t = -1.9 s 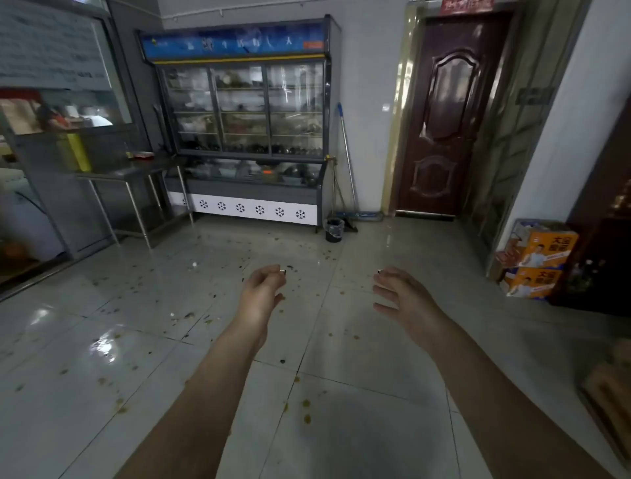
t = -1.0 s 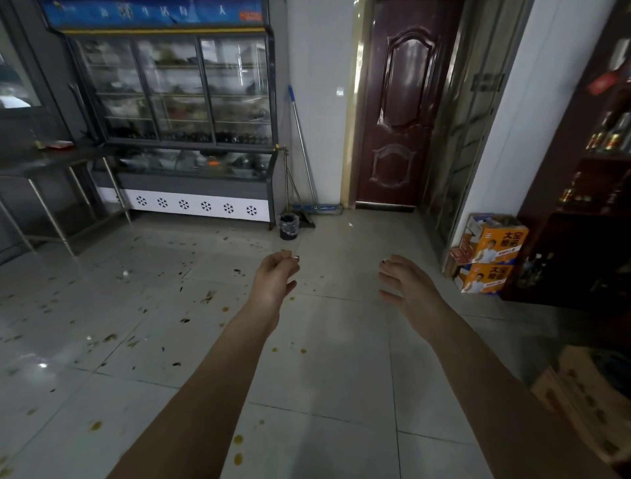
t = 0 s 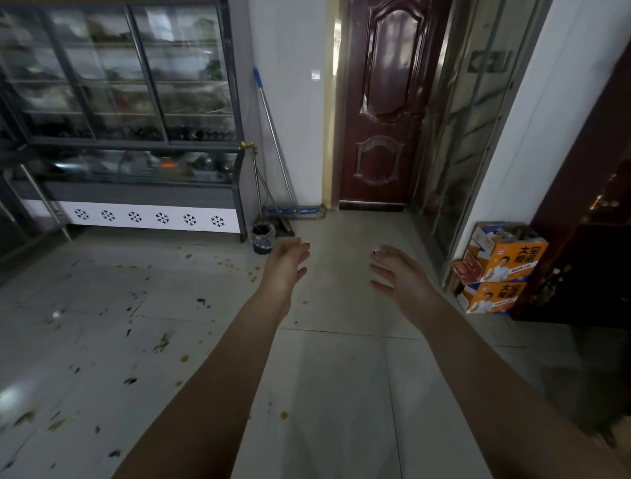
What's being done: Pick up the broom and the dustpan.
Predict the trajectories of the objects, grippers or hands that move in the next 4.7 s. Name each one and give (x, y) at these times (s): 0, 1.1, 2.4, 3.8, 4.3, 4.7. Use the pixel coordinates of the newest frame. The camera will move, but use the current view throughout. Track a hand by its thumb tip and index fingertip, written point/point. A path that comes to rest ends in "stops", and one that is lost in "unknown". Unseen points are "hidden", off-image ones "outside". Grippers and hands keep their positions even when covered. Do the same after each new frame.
left hand: (305, 246)/(302, 240) (350, 164)/(348, 163) (328, 125)/(328, 123) (282, 121)/(281, 119) (270, 126)/(268, 127) (254, 132)/(253, 132)
right hand: (375, 253)/(378, 245) (383, 166)/(382, 166) (346, 122)/(344, 123) (289, 118)/(286, 120) (274, 123)/(274, 122) (258, 133)/(258, 135)

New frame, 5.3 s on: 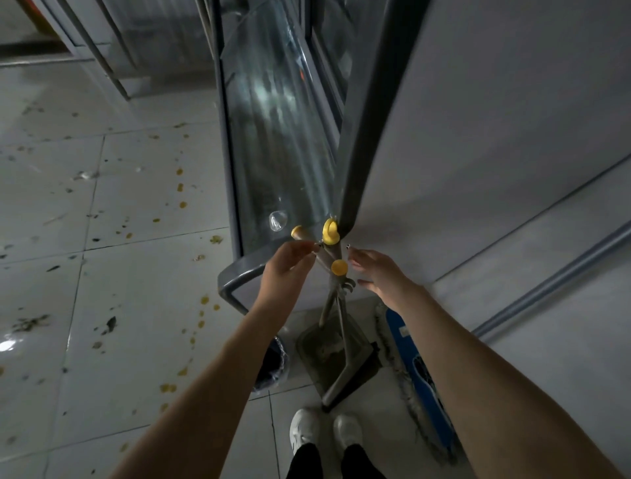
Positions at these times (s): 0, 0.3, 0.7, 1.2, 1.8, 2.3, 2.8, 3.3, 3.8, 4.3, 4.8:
grey broom with yellow loop tip: (343, 326) (343, 326) (344, 323) (365, 323) (376, 338) (382, 337) (394, 341) (421, 355) (434, 371) (438, 380) (418, 400)
long-handled grey dustpan: (323, 346) (323, 346) (328, 332) (337, 343) (340, 359) (338, 347) (339, 348) (349, 370) (381, 419) outside outside
left hand: (311, 255)/(316, 244) (310, 255)/(314, 246) (312, 254)/(317, 245) (321, 254)/(328, 248) (329, 272)/(334, 251) (325, 267)/(335, 244) (339, 277)/(339, 259) (369, 315)/(360, 308) (428, 337)/(419, 338) (445, 392)/(436, 402) outside
right hand: (347, 247)/(346, 251) (331, 249)/(331, 261) (330, 257)/(330, 263) (370, 260)/(365, 264) (394, 289)/(384, 286) (411, 298)/(396, 293) (410, 287)/(401, 292) (456, 303)/(445, 307) (520, 354)/(490, 353) (558, 437)/(523, 415) outside

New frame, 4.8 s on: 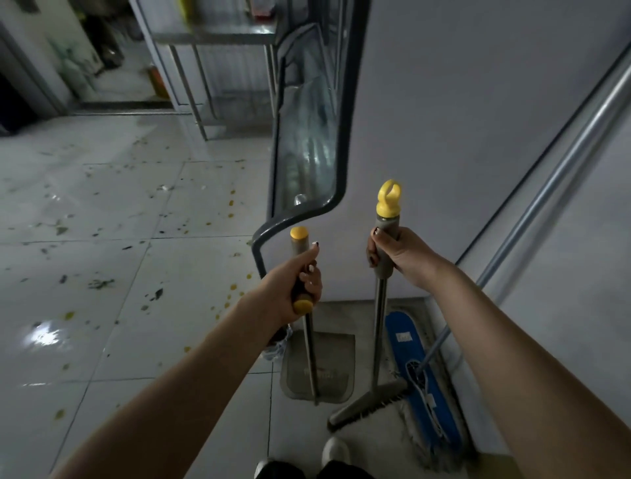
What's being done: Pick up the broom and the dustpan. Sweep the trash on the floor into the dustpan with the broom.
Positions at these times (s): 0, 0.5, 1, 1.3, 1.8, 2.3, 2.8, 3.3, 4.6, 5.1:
grey broom with yellow loop tip: (380, 318) (286, 385) outside outside outside outside outside outside outside outside
long-handled grey dustpan: (314, 360) (205, 471) outside outside outside hidden hidden outside outside outside
left hand: (321, 249)/(313, 262) (206, 307)/(200, 325) (44, 429)/(32, 455) outside outside unknown
right hand: (365, 229)/(372, 253) (250, 266)/(277, 292) (99, 363)/(143, 380) (42, 391)/(92, 411) outside outside outside outside outside outside

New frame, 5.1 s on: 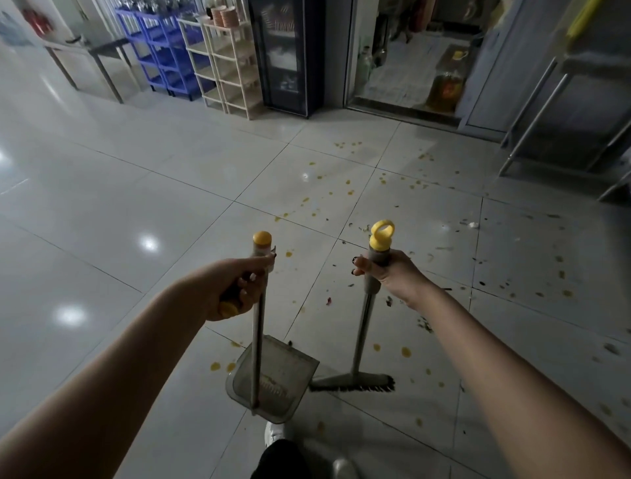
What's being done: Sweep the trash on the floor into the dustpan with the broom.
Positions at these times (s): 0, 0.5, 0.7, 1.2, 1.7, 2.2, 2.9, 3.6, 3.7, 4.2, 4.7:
grey broom with yellow loop tip: (365, 321) (299, 274) (278, 264) (264, 280) (262, 265) (269, 283) (287, 307) (318, 305) (333, 299) (426, 259) (374, 237)
long-handled grey dustpan: (266, 373) (190, 299) (176, 289) (169, 281) (183, 279) (178, 288) (178, 305) (236, 280) (257, 272) (338, 238) (334, 200)
left hand: (276, 259)/(267, 275) (218, 225)/(204, 240) (207, 225)/(197, 240) (213, 236)/(200, 245) (227, 236)/(214, 246) (223, 245)/(209, 253) (218, 259)/(206, 269) (262, 250)/(250, 258) (277, 241)/(266, 249) (351, 209)/(341, 219) (355, 179)/(344, 183)
right hand: (352, 259)/(355, 270) (293, 217)/(310, 231) (285, 215)/(304, 231) (278, 262)/(291, 266) (281, 246)/(289, 246) (297, 270)/(299, 270) (322, 306)/(339, 307) (343, 306)/(346, 308) (359, 300)/(362, 302) (455, 263)/(457, 265) (392, 241)/(402, 248)

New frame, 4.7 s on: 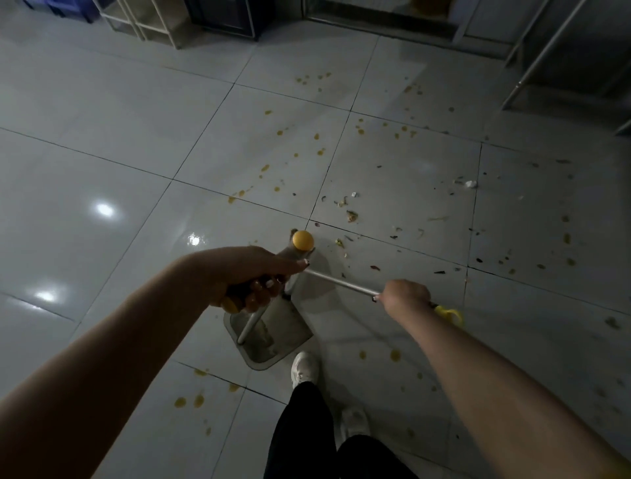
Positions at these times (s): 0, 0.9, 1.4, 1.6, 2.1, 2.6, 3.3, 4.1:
grey broom with yellow loop tip: (350, 286) (387, 222) (345, 180) (341, 171) (371, 172) (366, 166) (404, 189) (372, 158)
long-handled grey dustpan: (264, 330) (261, 196) (295, 132) (297, 115) (304, 99) (303, 98) (293, 107) (338, 84)
left hand: (303, 265)/(282, 282) (308, 147)/(288, 157) (334, 96)/(314, 109) (331, 85)/(315, 99) (331, 78)/(312, 94) (334, 76)/(312, 83) (337, 91)/(318, 89) (367, 66)/(347, 75)
right hand: (377, 296)/(393, 303) (411, 232)/(431, 241) (360, 188)/(369, 191) (355, 176)/(363, 179) (394, 179)/(400, 187) (381, 173)/(388, 181) (431, 201)/(439, 211) (391, 167)/(394, 173)

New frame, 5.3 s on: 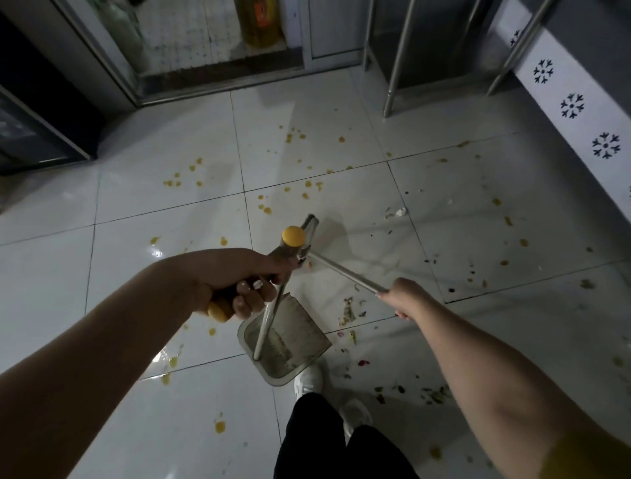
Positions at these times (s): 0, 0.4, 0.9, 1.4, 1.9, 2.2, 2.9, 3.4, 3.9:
grey broom with yellow loop tip: (355, 278) (320, 250) (388, 274) (373, 272) (438, 297) (426, 257) (402, 212) (431, 273) (405, 245)
long-handled grey dustpan: (279, 338) (265, 267) (280, 262) (286, 274) (339, 285) (354, 253) (349, 147) (332, 187) (332, 216)
left hand: (300, 269)/(272, 281) (274, 229)/(250, 237) (301, 225)/(276, 228) (316, 229)/(291, 232) (374, 232)/(343, 236) (389, 185)/(360, 192) (379, 129)/(356, 126) (381, 161)/(356, 158) (385, 182)/(358, 177)
right hand: (378, 296)/(392, 304) (336, 256)/(337, 264) (415, 296)/(426, 307) (394, 291)/(401, 304) (467, 313)/(489, 333) (446, 282)/(460, 296) (420, 234)/(420, 239) (458, 293)/(460, 302) (425, 271)/(433, 279)

